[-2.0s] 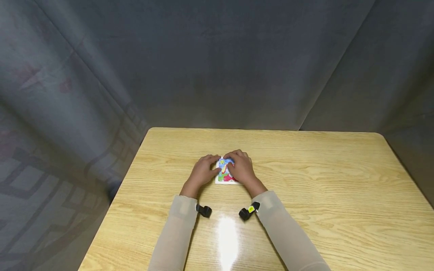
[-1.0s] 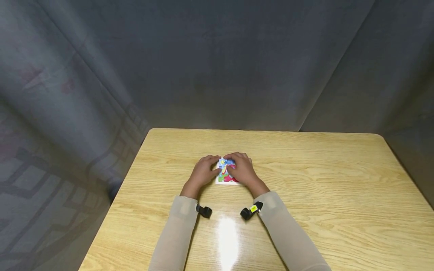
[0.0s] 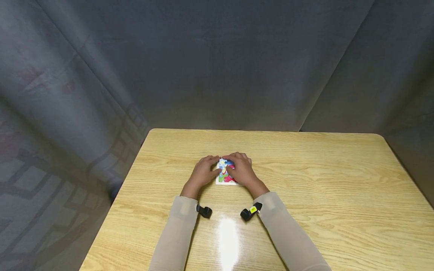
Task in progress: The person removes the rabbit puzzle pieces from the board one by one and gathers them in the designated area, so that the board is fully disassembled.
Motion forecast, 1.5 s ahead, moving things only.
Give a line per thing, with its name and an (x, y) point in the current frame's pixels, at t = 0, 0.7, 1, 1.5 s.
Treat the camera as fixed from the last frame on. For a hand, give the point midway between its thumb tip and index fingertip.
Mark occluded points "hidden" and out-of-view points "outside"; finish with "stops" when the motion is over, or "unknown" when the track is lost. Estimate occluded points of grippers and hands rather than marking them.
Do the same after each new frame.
blue puzzle piece with yellow sun: (223, 162) (224, 162) (224, 161) (239, 159)
right hand: (226, 163) (227, 163) (228, 162) (244, 160)

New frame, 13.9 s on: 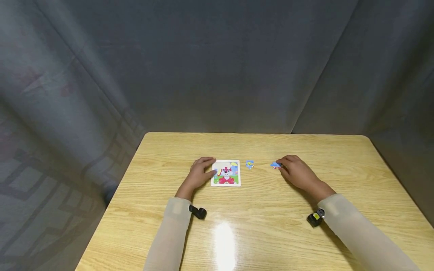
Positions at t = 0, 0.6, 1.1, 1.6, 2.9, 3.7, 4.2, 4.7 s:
right hand: (282, 166) (282, 166) (282, 166) (279, 162) (236, 162) (235, 167) (234, 170) (235, 171)

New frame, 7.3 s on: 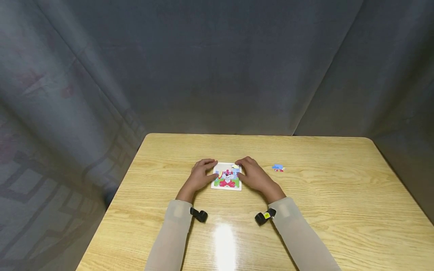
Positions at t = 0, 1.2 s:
blue puzzle piece with pale yellow cloud: (235, 168) (244, 168)
right hand: (239, 170) (248, 167)

